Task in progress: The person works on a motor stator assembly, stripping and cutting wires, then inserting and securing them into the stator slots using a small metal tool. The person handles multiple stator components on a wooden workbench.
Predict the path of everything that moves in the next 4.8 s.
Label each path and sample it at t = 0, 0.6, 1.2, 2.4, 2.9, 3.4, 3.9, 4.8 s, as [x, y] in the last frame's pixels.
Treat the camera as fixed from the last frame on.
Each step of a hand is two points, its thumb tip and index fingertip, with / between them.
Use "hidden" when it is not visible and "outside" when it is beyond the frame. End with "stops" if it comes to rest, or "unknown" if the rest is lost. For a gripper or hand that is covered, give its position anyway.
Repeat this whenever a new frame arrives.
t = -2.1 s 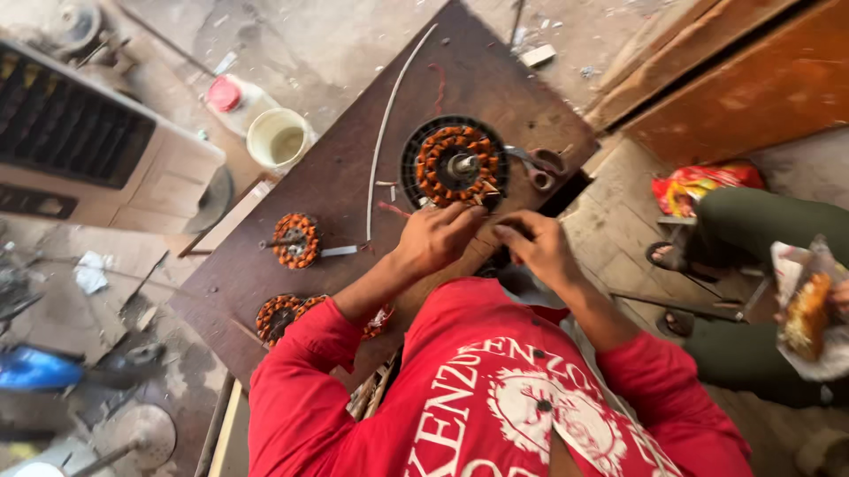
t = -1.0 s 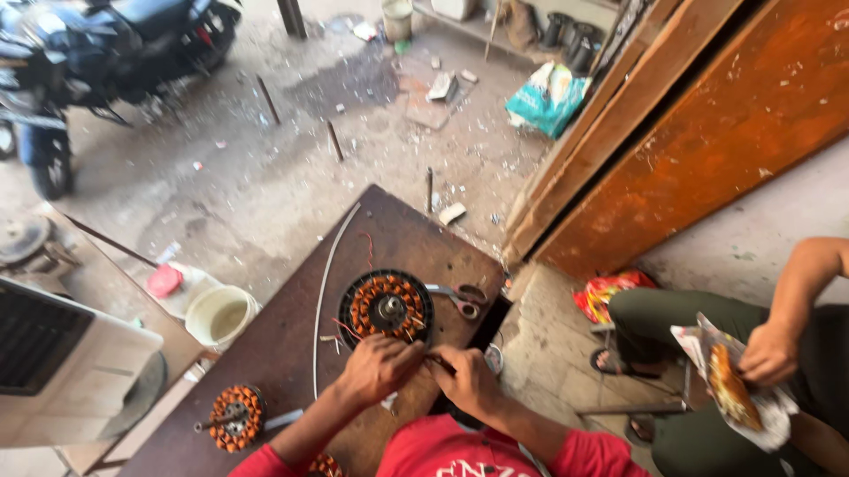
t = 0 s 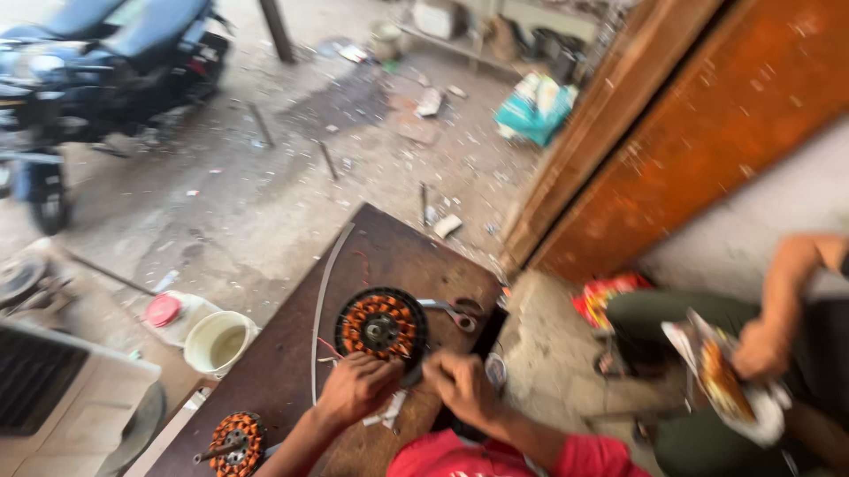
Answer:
red and black stator lead wires: [329, 350] hidden hidden hidden hidden [372, 367] [366, 362] [388, 376]
left hand: [396, 382]/[398, 366] [381, 380]/[369, 369] [391, 392]/[395, 376] [368, 386]/[371, 377] [363, 404]/[377, 392] [319, 372]/[320, 380] [311, 375]/[320, 364] [334, 385]/[324, 389]
right hand: [429, 363]/[429, 363] [423, 313]/[439, 285] [409, 382]/[408, 366] [392, 373]/[392, 376] [409, 368]/[406, 359] [410, 354]/[409, 366] [397, 354]/[401, 347] [467, 324]/[475, 324]

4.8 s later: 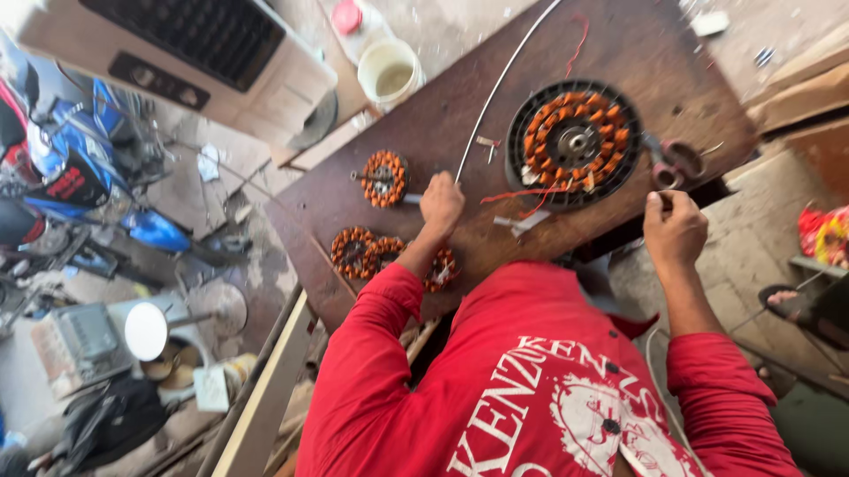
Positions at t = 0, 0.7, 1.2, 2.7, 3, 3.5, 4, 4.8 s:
scissors with brown handles: [663, 156] [662, 146] [652, 317] [436, 336] [465, 337] [483, 329] [506, 312] [507, 331]
long white insulation sleeve: [499, 82] [495, 169] [508, 211] [484, 212] [473, 189] [475, 197] [476, 215] [489, 222]
short white sleeve pieces: hidden hidden hidden hidden [455, 282] [451, 276] [473, 298] hidden
left hand: [463, 181]/[451, 181] [465, 218]/[462, 209] [467, 274]/[462, 266] [438, 291]/[439, 284] [452, 283]/[454, 280] [449, 280]/[450, 276] [470, 296]/[479, 293] [476, 313]/[479, 300]
right hand: [652, 192]/[662, 195] [661, 168]/[674, 125] [636, 343]/[618, 299] [468, 338]/[459, 327] [496, 347]/[483, 329] [512, 343]/[503, 327] [531, 327]/[532, 306] [520, 343]/[517, 324]

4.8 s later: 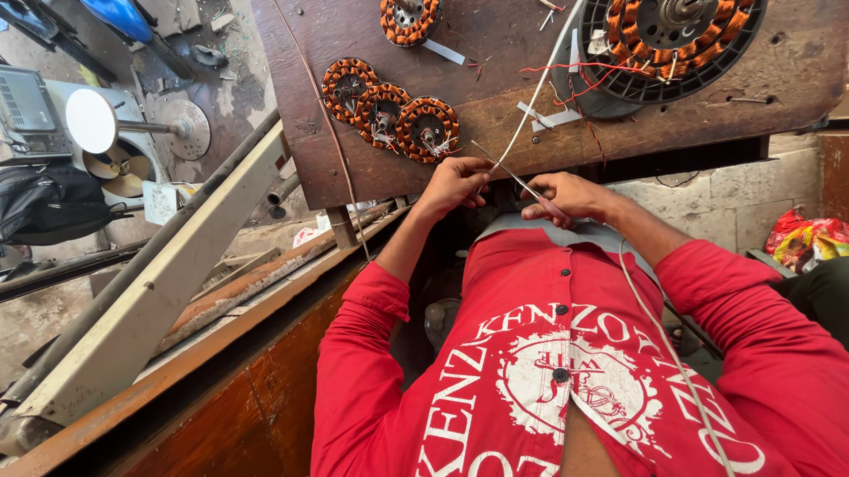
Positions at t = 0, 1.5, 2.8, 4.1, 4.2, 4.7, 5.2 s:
scissors with brown handles: [528, 189] [542, 179] [513, 180] [559, 116] stops
long white insulation sleeve: [544, 77] [531, 81] [545, 107] [723, 120] stops
short white sleeve pieces: hidden [469, 166] [484, 161] [612, 140] [606, 148] [733, 243] [823, 233]
red and black stator lead wires: [581, 76] [581, 76] [581, 76] [630, 107] [631, 116] [679, 134] [703, 140]
left hand: [487, 177]/[493, 166] [472, 159]/[475, 157] [483, 175]/[491, 163] [576, 74]/[607, 120] [573, 126]/[596, 132] [694, 219]/[730, 210] [728, 233]/[756, 214]
right hand: [524, 216]/[524, 202] [534, 220]/[554, 188] [513, 210]/[515, 197] [607, 150]/[600, 139] [607, 154]/[595, 150] [729, 250]/[710, 252] [836, 232]/[839, 220]

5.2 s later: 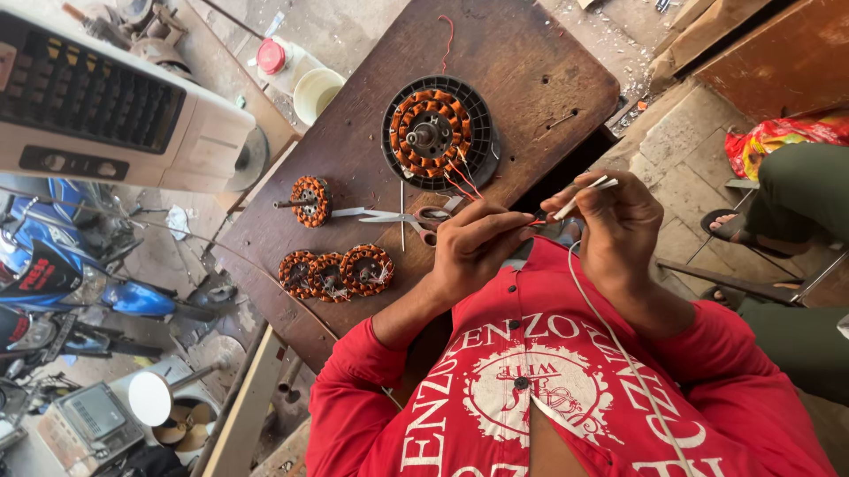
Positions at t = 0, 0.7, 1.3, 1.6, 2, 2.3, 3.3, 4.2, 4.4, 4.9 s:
short white sleeve pieces: [584, 196] [570, 207] [565, 215] [556, 208] [557, 198] [547, 201] [531, 187] stops
red and black stator lead wires: [470, 189] [460, 192] [457, 192] [459, 191] [456, 193] [456, 191] [452, 187] stops
left hand: [527, 235]/[526, 216] [522, 236]/[522, 219] [521, 232]/[519, 217] [524, 237]/[524, 223] [523, 239]/[521, 224] [521, 237]/[517, 224] [509, 215]/[508, 207] [513, 220]/[509, 210] [516, 220]/[512, 210] [502, 215]/[508, 207]
right hand: [588, 192]/[586, 182] [570, 206]/[577, 195] [562, 213]/[569, 202] [548, 205]/[556, 193] [548, 194]/[551, 185] [543, 198]/[544, 190] [577, 212]/[567, 196] [551, 212]/[552, 197] [539, 205]/[530, 189] [532, 205]/[525, 197]

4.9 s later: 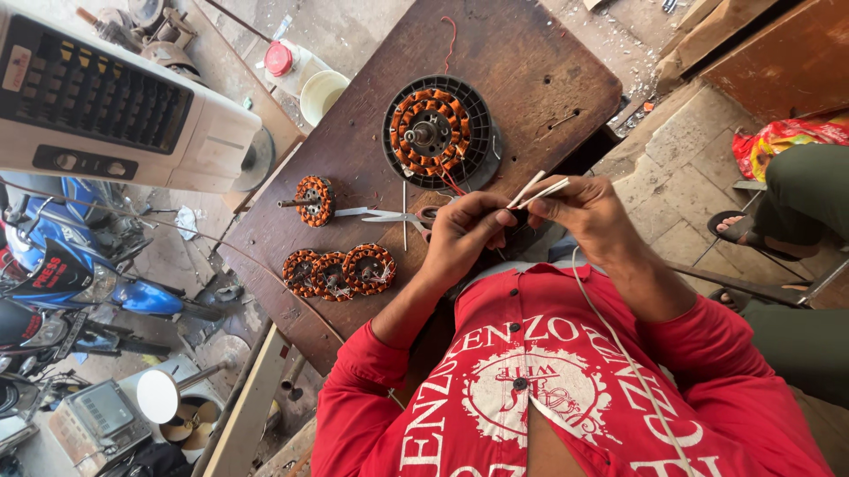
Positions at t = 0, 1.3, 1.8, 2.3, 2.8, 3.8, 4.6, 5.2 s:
short white sleeve pieces: [537, 192] [536, 198] [528, 194] [535, 193] [538, 210] stops
left hand: [504, 216]/[511, 208] [507, 221]/[500, 187] [510, 221]/[501, 188] [508, 218]/[499, 183] [513, 222]/[513, 212] [514, 226]/[514, 214] [515, 229]/[514, 202] [510, 221]/[503, 188]
right hand: [534, 206]/[527, 199] [536, 202]/[527, 191] [532, 203]/[529, 193] [530, 203]/[530, 197] [534, 221]/[530, 206] [538, 225]/[539, 214] [530, 228]/[530, 217] [552, 223]/[545, 196]

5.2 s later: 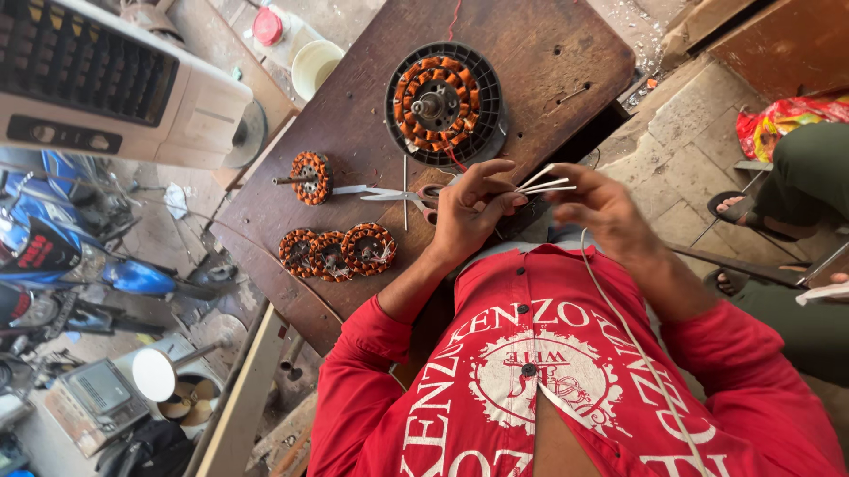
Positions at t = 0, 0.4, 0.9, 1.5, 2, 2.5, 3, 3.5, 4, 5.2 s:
short white sleeve pieces: [544, 183] [549, 175] [575, 141] [554, 126] [537, 149] [533, 165] [524, 157] [519, 152] [529, 147] [496, 163]
red and black stator lead wires: [459, 163] [463, 168] [536, 168] [523, 154] [500, 164] [451, 155] [497, 168] [496, 164] [500, 164] [484, 178]
left hand: [517, 197]/[510, 162] [522, 197]/[518, 163] [530, 173]/[529, 167] [524, 165]/[526, 166] [495, 173]/[501, 167] [491, 184]/[485, 182] [492, 176]/[490, 170] [491, 174]/[495, 170] [493, 175]/[495, 164] [495, 147]/[502, 144]
right hand: [561, 198]/[554, 170] [536, 186]/[536, 188] [554, 155]/[549, 151] [541, 148]/[533, 156] [517, 159]/[512, 153] [498, 171]/[506, 173] [521, 162]/[518, 162] [510, 161]/[505, 159] [518, 158]/[512, 150] [498, 169]/[495, 169]

